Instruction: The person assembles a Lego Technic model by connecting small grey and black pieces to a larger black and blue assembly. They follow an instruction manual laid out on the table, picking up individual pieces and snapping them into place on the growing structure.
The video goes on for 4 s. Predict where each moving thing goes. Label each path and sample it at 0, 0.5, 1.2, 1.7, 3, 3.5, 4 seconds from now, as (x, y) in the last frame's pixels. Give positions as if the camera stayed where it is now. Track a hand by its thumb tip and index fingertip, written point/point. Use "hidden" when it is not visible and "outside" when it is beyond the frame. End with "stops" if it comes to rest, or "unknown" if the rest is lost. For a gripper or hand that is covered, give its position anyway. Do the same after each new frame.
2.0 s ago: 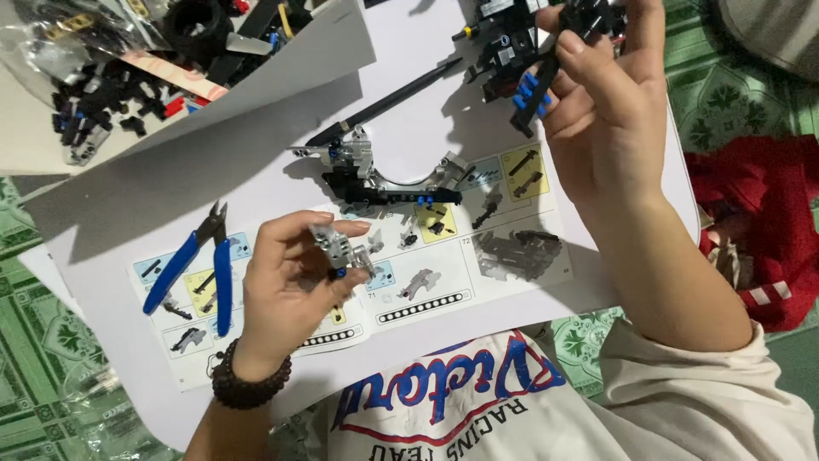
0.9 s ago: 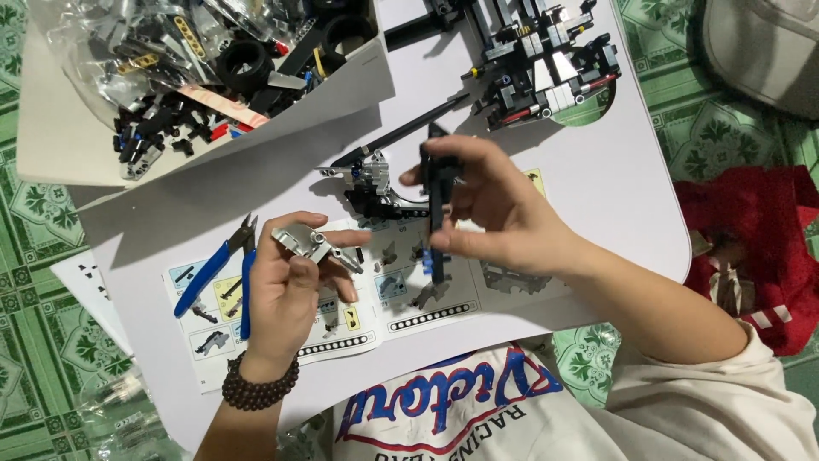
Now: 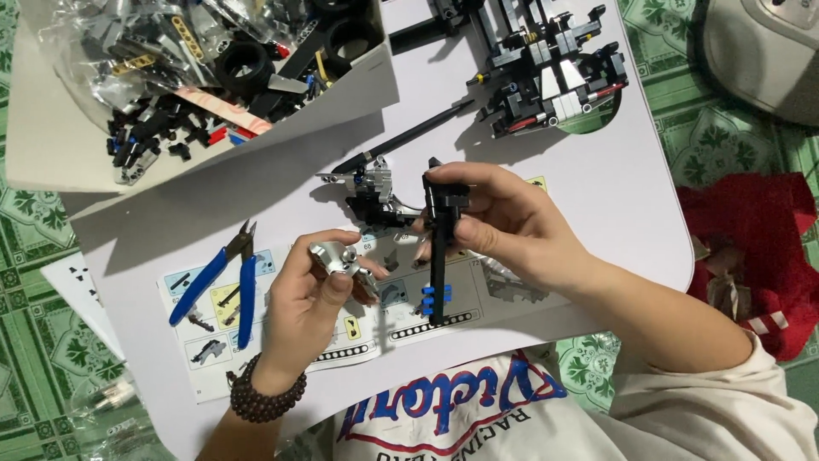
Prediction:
small silver-grey Lego subassembly: (339, 260) (348, 264) (354, 278) (361, 295) (341, 322) (334, 306) (328, 290)
black Lego beam subassembly with blue pins: (440, 228) (453, 236) (435, 250) (425, 262) (394, 288) (394, 301) (398, 299)
left hand: (343, 274)/(355, 244) (355, 281)/(357, 241) (375, 305)/(345, 246) (387, 322)/(347, 271) (362, 282)/(376, 316) (340, 269)/(349, 325) (352, 273)/(371, 289)
right hand: (461, 230)/(433, 177) (475, 234)/(435, 171) (452, 248)/(403, 197) (443, 267)/(400, 215) (417, 300)/(381, 261) (414, 312)/(383, 274) (417, 313)/(386, 273)

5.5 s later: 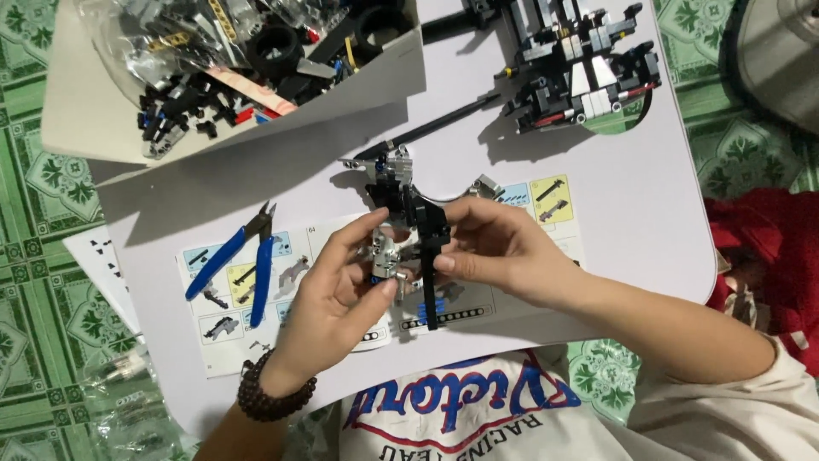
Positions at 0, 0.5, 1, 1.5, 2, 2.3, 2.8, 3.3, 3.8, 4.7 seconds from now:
small silver-grey Lego subassembly: (385, 257) (401, 247) (407, 257) (397, 258) (398, 260) (392, 256) (390, 257) (382, 250) (389, 258) (379, 261)
black Lego beam subassembly with blue pins: (429, 243) (429, 241) (433, 244) (432, 242) (429, 248) (431, 245) (431, 250) (433, 246) (431, 252) (522, 162)
left hand: (392, 284)/(382, 211) (402, 287)/(380, 226) (411, 290)/(392, 234) (401, 289)/(381, 222) (407, 291)/(389, 227) (404, 287)/(382, 225) (401, 289)/(382, 229) (396, 276)/(384, 221) (399, 285)/(386, 217) (390, 280)/(355, 232)
right hand: (445, 270)/(430, 237) (443, 263)/(427, 232) (441, 267)/(432, 235) (444, 260)/(435, 236) (439, 273)/(429, 244) (442, 269)/(437, 239) (440, 276)/(430, 247) (445, 271)/(434, 245) (444, 270)/(432, 244) (543, 171)/(520, 143)

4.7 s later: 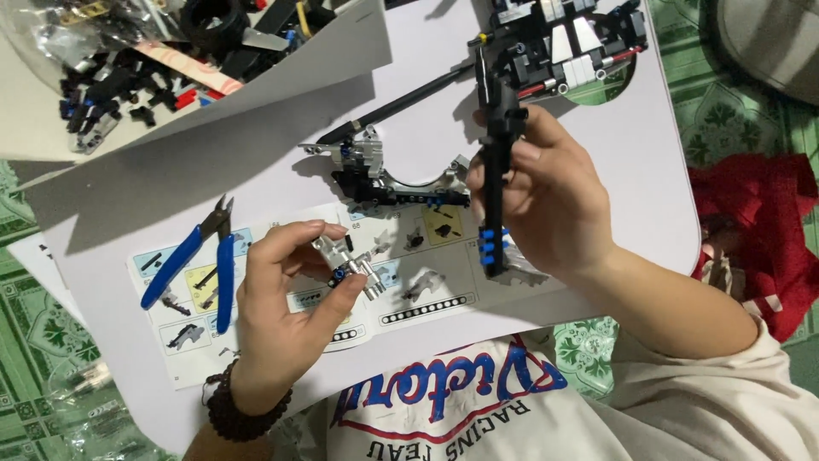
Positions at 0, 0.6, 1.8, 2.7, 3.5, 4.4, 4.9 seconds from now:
small silver-grey Lego subassembly: (346, 260) (415, 298) (404, 280) (393, 251) (404, 252) stops
black Lego beam subassembly with blue pins: (498, 143) (712, 63) (767, 26) (736, 44) (735, 48) (719, 45) (723, 48)
left hand: (360, 280)/(316, 230) (421, 317)/(416, 263) (412, 298)/(402, 248) (403, 267)/(381, 229) (413, 269)/(396, 222) stops
right hand: (520, 153)/(495, 122) (755, 43)/(717, 71) outside/(779, 6) (794, 6)/(750, 33) (785, 15)/(750, 44) (780, 6)/(736, 36) (775, 11)/(732, 37)

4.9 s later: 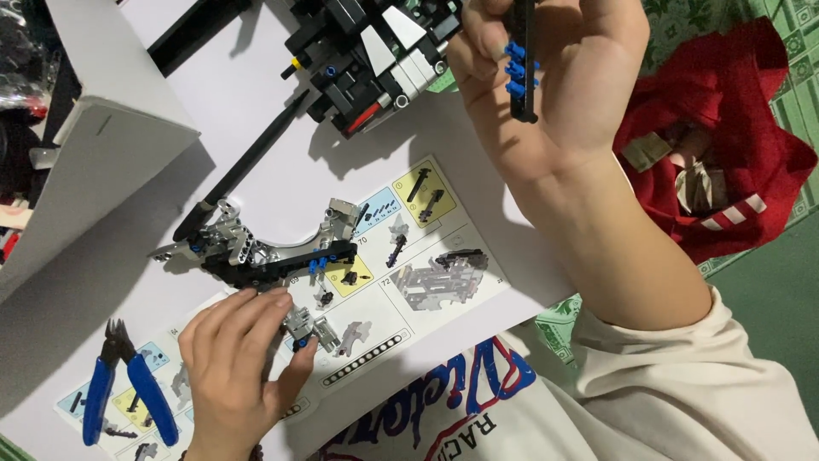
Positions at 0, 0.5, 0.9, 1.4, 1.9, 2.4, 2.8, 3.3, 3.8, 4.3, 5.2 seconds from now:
small silver-grey Lego subassembly: (307, 328) (304, 326) (288, 337) (141, 460) (185, 425) (196, 409) (213, 403) (198, 407) (197, 432) (202, 409) (211, 375)
black Lego beam subassembly with blue pins: (523, 31) (529, 26) (496, 54) (293, 355) (273, 359) (269, 379) (261, 397) (261, 402) (267, 425) (274, 399) (278, 375)
left hand: (314, 336)/(285, 303) (314, 336)/(279, 301) (301, 350)/(255, 314) (182, 454)/outside (213, 445)/(152, 412) (229, 421)/(161, 409) (252, 419)/(189, 420) (218, 407)/(165, 445) (253, 435)/(147, 438) (253, 404)/(167, 378) (241, 411)/(171, 363)
right hand: outside/(532, 9) outside/(544, 10) outside/(488, 14) (311, 379)/(278, 341) (290, 374)/(287, 342) (287, 396)/(281, 367) (283, 418)/(267, 396) (282, 425)/(269, 386) (300, 440)/(284, 418) (303, 412)/(289, 389) (301, 398)/(292, 368)

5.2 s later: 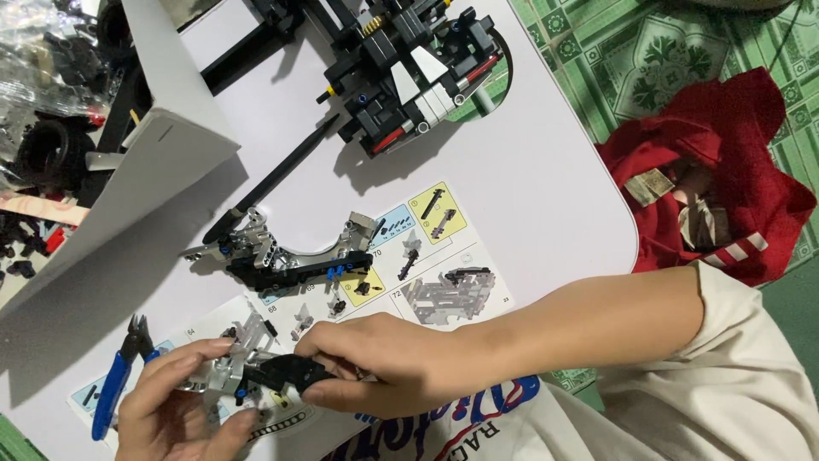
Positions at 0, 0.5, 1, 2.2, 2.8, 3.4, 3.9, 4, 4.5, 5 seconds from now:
small silver-grey Lego subassembly: (227, 373) (237, 350) (234, 384) (238, 354) (234, 344) (232, 350) (255, 358) (255, 363) (269, 405) (276, 414)
black Lego beam subassembly with blue pins: (293, 374) (291, 374) (295, 389) (302, 363) (299, 355) (303, 355) (312, 340) (312, 342) (324, 358) (325, 366)
left hand: (251, 411)/(191, 357) (242, 386)/(198, 326) (239, 405)/(217, 348) (260, 382)/(237, 323) (260, 367)/(235, 310) (227, 348)/(237, 331) (259, 367)/(251, 346) (263, 368)/(254, 351) (257, 412)/(279, 383) (258, 426)/(289, 393)
right hand: (314, 397)/(306, 369) (297, 388)/(303, 374) (312, 407)/(313, 396) (304, 373)/(308, 371) (297, 356)/(318, 358) (299, 359)/(324, 357) (303, 356)/(307, 345) (303, 357)/(311, 347) (316, 378)/(325, 364) (320, 387)/(324, 376)

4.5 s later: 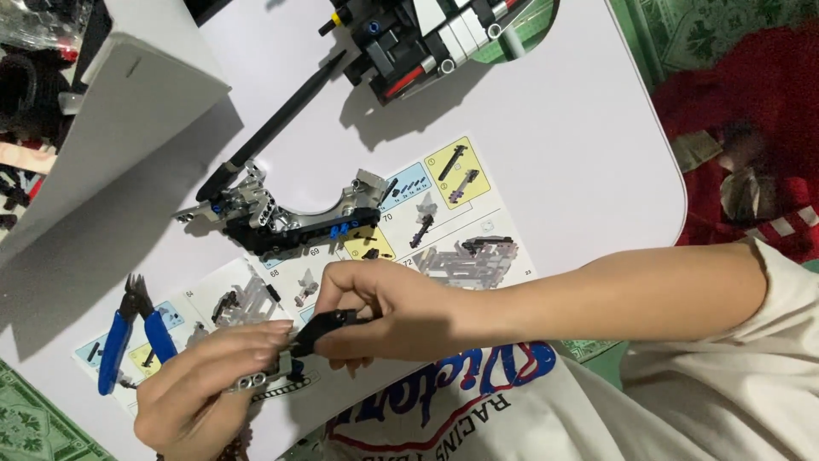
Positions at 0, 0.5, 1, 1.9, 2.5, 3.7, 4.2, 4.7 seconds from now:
small silver-grey Lego subassembly: (266, 374) (273, 385) (279, 381) (280, 368) (280, 363) (240, 334) (227, 315) (189, 315)
black Lego beam subassembly with blue pins: (325, 327) (326, 336) (332, 348) (348, 333) (344, 317) (305, 331) (285, 337) (274, 353)
left hand: (252, 380)/(277, 351) (253, 398)/(287, 362) (288, 379)/(292, 363) (297, 364)/(299, 345) (264, 353)/(294, 354) (245, 334)/(262, 318) (261, 338)/(216, 279) (198, 345)/(202, 319)
right hand: (315, 348)/(327, 333) (320, 358)/(325, 346) (327, 368)/(330, 352) (331, 345)/(335, 338) (327, 334)/(327, 316) (309, 360)/(270, 317) (288, 385)/(251, 303) (283, 371)/(252, 327)

